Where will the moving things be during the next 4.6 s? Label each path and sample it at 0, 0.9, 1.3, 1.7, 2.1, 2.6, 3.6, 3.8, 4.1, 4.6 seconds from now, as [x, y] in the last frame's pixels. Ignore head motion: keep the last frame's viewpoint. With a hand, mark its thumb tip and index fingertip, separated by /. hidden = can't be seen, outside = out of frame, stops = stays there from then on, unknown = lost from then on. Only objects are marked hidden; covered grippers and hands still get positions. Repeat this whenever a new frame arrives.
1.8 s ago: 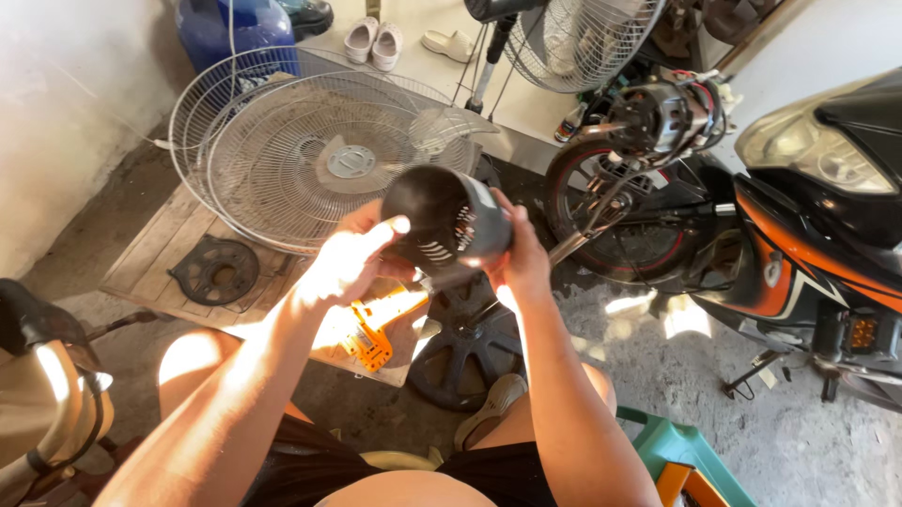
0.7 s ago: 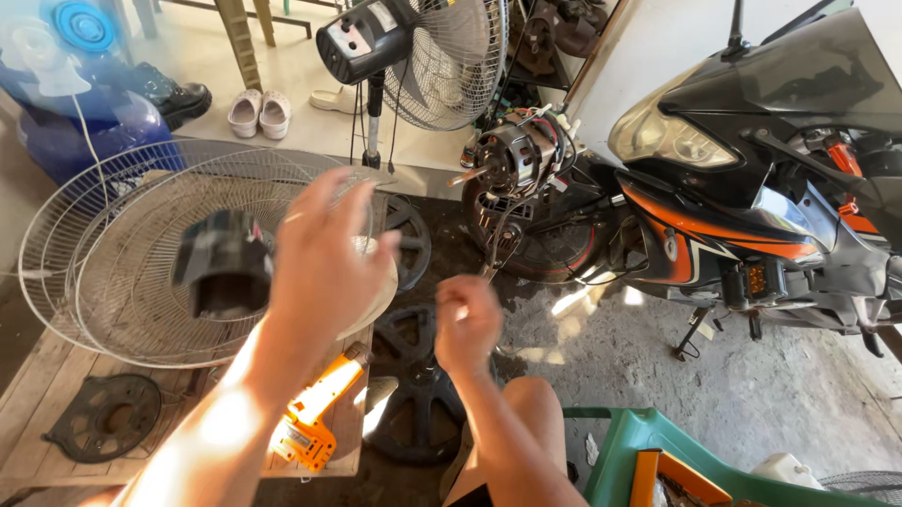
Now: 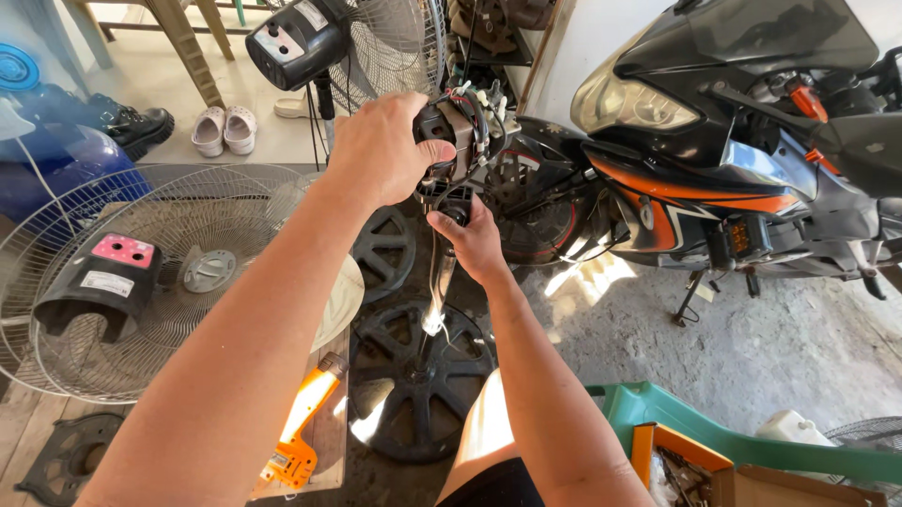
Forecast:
fan stand with exposed motor: [447, 251] [444, 251] [443, 257] [445, 261] [452, 242] [451, 239] [459, 235] [456, 235] [454, 245] [455, 245]
left hand: [456, 149]/[420, 103] [464, 146]/[417, 114] [444, 185]/[391, 119] [438, 268]/[436, 252] [515, 279]/[505, 281] [480, 223]/[426, 198] [476, 222]/[477, 201] [479, 214]/[479, 194] stops
right hand: [430, 213]/[438, 203] [425, 216]/[444, 200] [426, 224]/[445, 208] [424, 305]/[440, 272] [461, 298]/[458, 293] [488, 199]/[487, 173] [471, 258]/[466, 241] [479, 245]/[476, 226] [528, 192]/[530, 166] [541, 199]/[529, 200]

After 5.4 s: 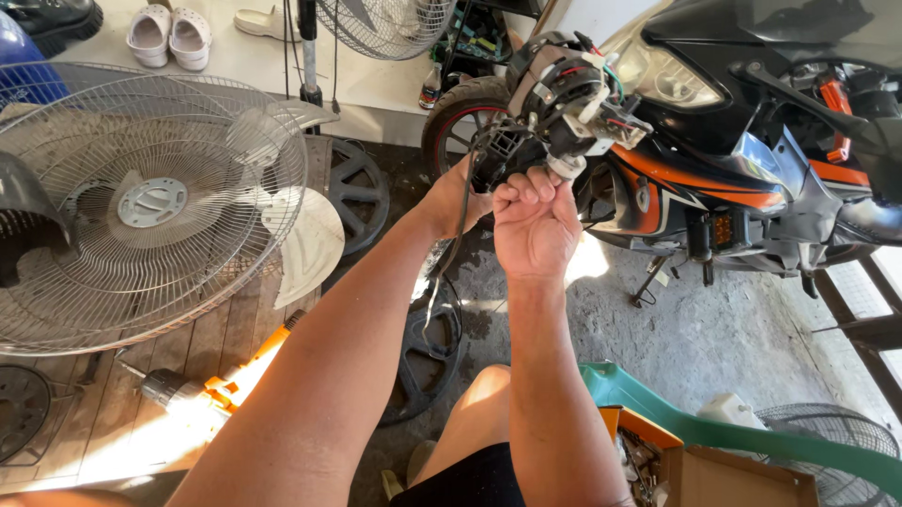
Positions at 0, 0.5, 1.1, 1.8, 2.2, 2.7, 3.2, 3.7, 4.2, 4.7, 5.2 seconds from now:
fan stand with exposed motor: [465, 211] [454, 212] [460, 206] [460, 206] [460, 206] [460, 206] [462, 203] [470, 201] [467, 196] [467, 195] [478, 195]
orange cordless drill: [225, 394] [225, 394] [225, 394] [233, 408] [227, 420] [470, 353] [562, 310] [521, 280] [508, 291] stops
left hand: [502, 199]/[498, 166] [488, 198]/[494, 162] [409, 223]/[399, 214] [190, 378]/[160, 366] [84, 362]/[122, 343] [328, 335]/[330, 327] [546, 185]/[557, 175] [553, 178]/[556, 180] [548, 181]/[555, 174] [542, 182]/[549, 179] [546, 184]/[553, 181]
right hand: [568, 178]/[558, 187] [560, 165]/[554, 175] [388, 312]/[385, 319] [253, 384]/[224, 361] [284, 380]/[214, 357] [439, 364]/[430, 326] [551, 307]/[527, 266] [509, 267]/[476, 268] [496, 258]/[471, 275] stops

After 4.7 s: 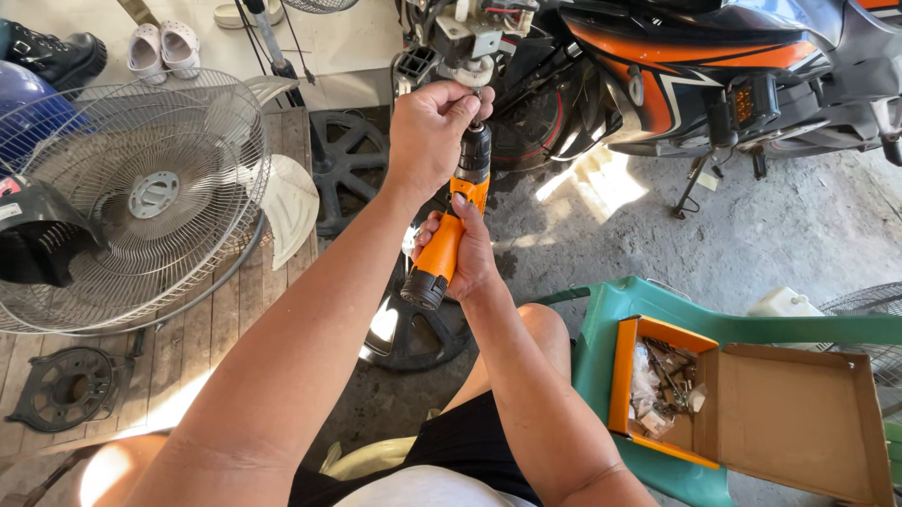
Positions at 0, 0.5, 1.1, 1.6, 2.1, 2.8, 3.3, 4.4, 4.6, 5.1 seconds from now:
fan stand with exposed motor: [416, 134] [423, 130] [418, 130] [419, 131] [418, 128] [417, 126] [414, 126] [386, 152] stops
orange cordless drill: [454, 218] [453, 220] [451, 225] [450, 222] [444, 220] [445, 222] [441, 231] [403, 265] [360, 288] [304, 326]
left hand: [477, 99]/[486, 94] [479, 99]/[488, 96] [468, 91]/[478, 91] [475, 94]/[482, 87] [473, 95]/[478, 76] [478, 83]/[480, 84] [492, 86]/[484, 87] [305, 215]/[318, 216] [246, 308]/[248, 308] [227, 338]/[215, 336]
right hand: [458, 196]/[437, 218] [455, 198]/[435, 219] [451, 199]/[433, 230] [456, 197]/[433, 224] [445, 197]/[432, 224] [451, 194]/[432, 213] [448, 197]/[429, 210] [405, 271]/[399, 280] [365, 297]/[363, 300] [308, 338]/[309, 330]

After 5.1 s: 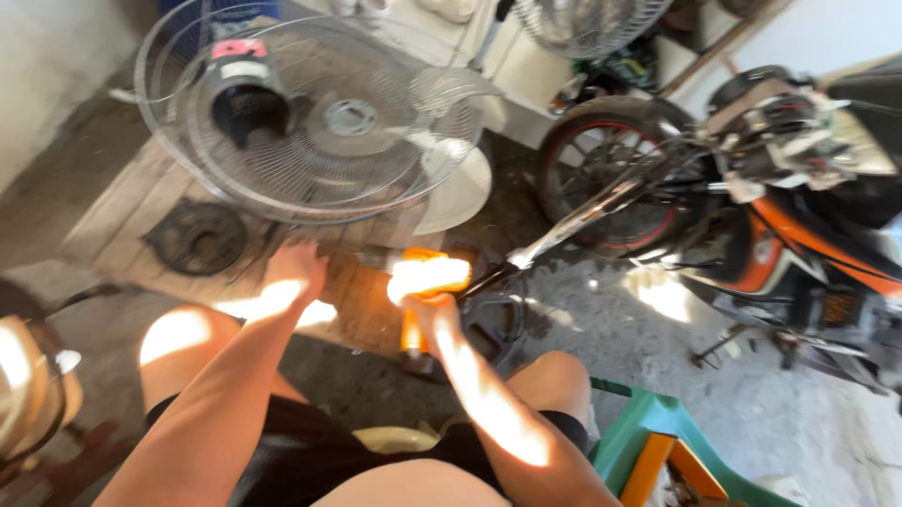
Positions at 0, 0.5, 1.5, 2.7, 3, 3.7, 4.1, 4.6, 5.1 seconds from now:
fan stand with exposed motor: [620, 190] [620, 190] [624, 168] [545, 102] [555, 99] [572, 110] [634, 131] [638, 178] [628, 197]
orange cordless drill: [421, 284] [411, 262] hidden [478, 242] stops
left hand: [328, 259]/[316, 253] [382, 250]/[376, 223] [651, 129]/[655, 97] [577, 24]/[579, 9] [579, 28]/[586, 8] [597, 59]/[611, 24] [648, 107]/[648, 55] [660, 163]/[661, 91] [651, 187]/[653, 138]
right hand: [402, 295]/[404, 289] [400, 277]/[401, 277] [689, 168]/[776, 111] [592, 110]/[606, 78] [559, 97]/[587, 47] [613, 82]/[660, 38] [685, 84]/[764, 42] [684, 116]/[782, 46] [671, 141]/[796, 83]

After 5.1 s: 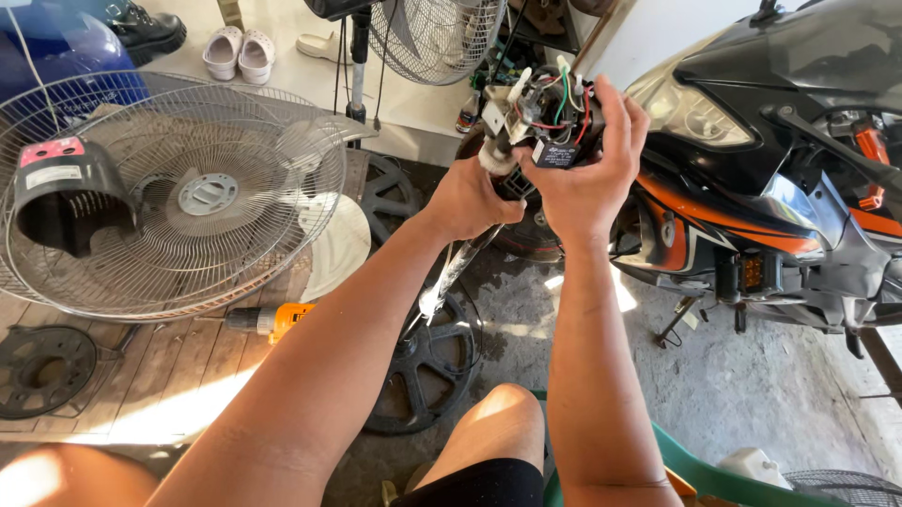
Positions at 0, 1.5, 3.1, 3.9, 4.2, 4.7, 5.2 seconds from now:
fan stand with exposed motor: [482, 232] [486, 205] [502, 208] [502, 208] [502, 208] [502, 208] [512, 210]
orange cordless drill: [286, 323] [286, 323] [312, 354] [277, 354] [278, 394] [559, 361] [770, 339]
right hand: [523, 160]/[614, 85] [519, 151]/[543, 139] [317, 361]/[324, 314] [302, 337]/[366, 305] [324, 339]/[335, 316] [511, 318]/[502, 288] [572, 308]/[629, 274]

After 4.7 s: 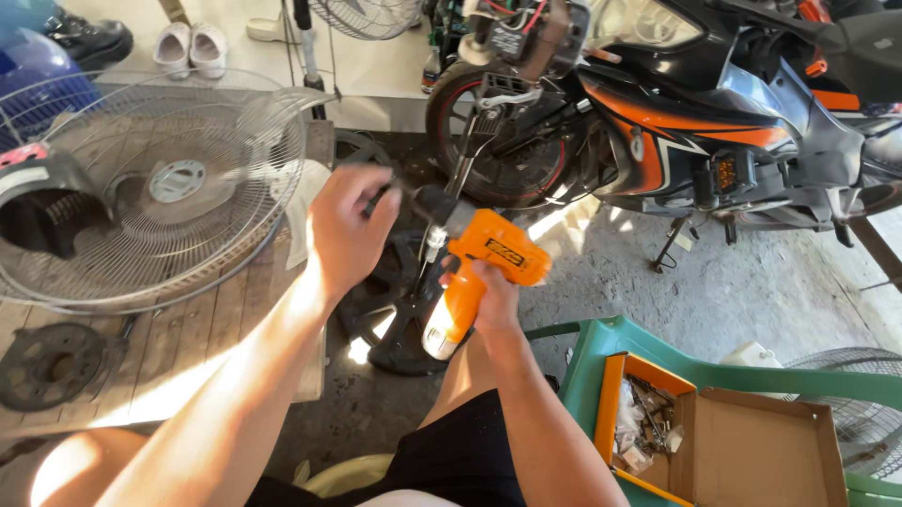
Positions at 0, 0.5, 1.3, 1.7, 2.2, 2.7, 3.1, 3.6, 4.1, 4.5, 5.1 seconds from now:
fan stand with exposed motor: [469, 152] [469, 164] [469, 170] [470, 166] [469, 167] stops
orange cordless drill: [482, 256] [567, 234] [551, 229] [542, 228] [541, 228] [545, 227] [565, 230] [559, 216] [559, 220] [543, 222] [543, 223]
left hand: [391, 198]/[383, 176] [519, 106]/[498, 82] [525, 112]/[522, 96] [527, 112]/[524, 94] [527, 112]/[527, 95] [527, 110]/[527, 94] [527, 110]/[526, 92] [525, 106]/[526, 88] [523, 109]/[523, 91] stops
right hand: [478, 263]/[469, 239] [532, 243]/[581, 203] [521, 239]/[560, 192] [515, 240]/[546, 197] [513, 239]/[556, 196] [515, 237]/[563, 191] [530, 233]/[554, 204] [530, 228]/[574, 175] [525, 230]/[572, 179] [514, 231]/[560, 180] [514, 230]/[559, 180]

